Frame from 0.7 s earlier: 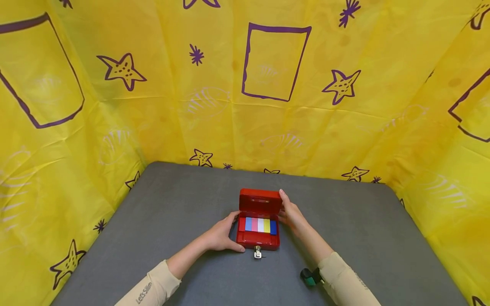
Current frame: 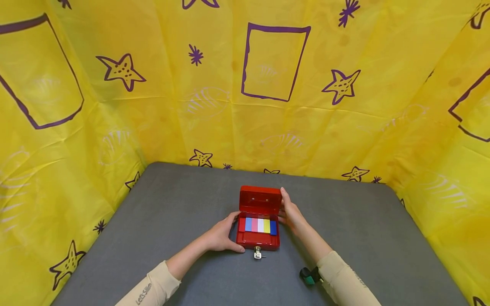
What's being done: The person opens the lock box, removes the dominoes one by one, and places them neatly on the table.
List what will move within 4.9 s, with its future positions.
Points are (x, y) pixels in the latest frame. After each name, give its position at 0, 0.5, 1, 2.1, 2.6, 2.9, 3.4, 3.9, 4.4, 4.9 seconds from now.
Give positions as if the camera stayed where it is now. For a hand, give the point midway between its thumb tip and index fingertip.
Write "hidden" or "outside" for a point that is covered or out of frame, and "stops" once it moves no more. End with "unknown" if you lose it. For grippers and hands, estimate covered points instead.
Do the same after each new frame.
right hand: (275, 196) (274, 196) (276, 199) (281, 211) (269, 214) (262, 217) (253, 222) (248, 226) (241, 232) (238, 232)

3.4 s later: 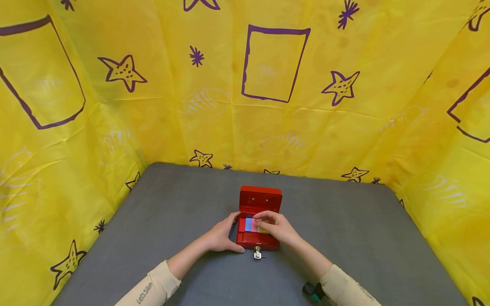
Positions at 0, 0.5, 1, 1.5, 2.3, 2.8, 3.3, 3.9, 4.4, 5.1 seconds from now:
right hand: (253, 223) (248, 226) (241, 232) (238, 232) (237, 236) unknown

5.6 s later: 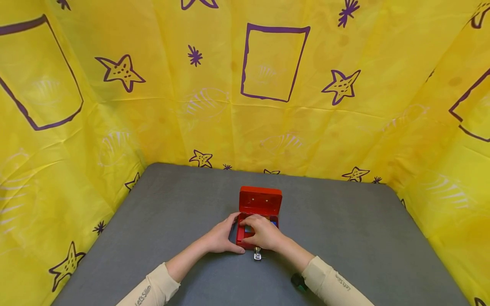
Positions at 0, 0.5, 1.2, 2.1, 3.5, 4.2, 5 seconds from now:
red domino: (240, 232) (240, 233) (244, 231) (252, 226) (276, 222) (283, 225) (284, 231)
right hand: (238, 235) (238, 235) (240, 232) (250, 228) (276, 222) (282, 226) (281, 233)

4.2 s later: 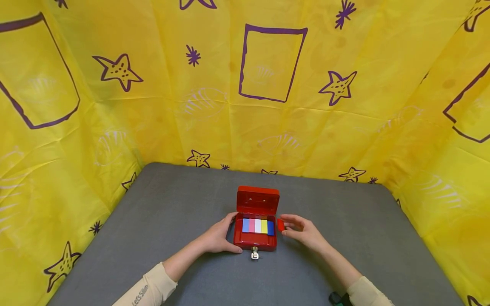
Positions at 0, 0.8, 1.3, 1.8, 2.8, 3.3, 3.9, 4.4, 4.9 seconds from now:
red domino: (280, 224) (281, 231) (280, 234) stops
right hand: (280, 226) (279, 233) (277, 236) (277, 238) unknown

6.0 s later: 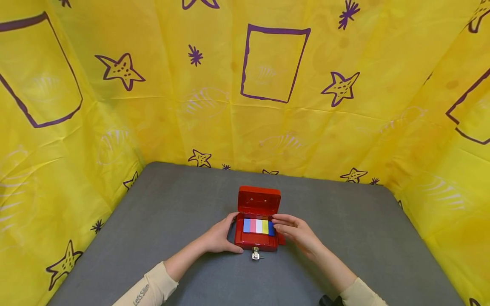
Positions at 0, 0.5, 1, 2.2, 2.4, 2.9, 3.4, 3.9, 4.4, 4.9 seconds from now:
light blue domino: (247, 225) (247, 225) (247, 225) (247, 225) (247, 225) (247, 226) (245, 228) (244, 230) (242, 232) (241, 233)
right hand: (272, 222) (265, 223) (260, 224) (248, 226) (247, 226) (244, 228) (242, 229) (240, 231) (237, 233) unknown

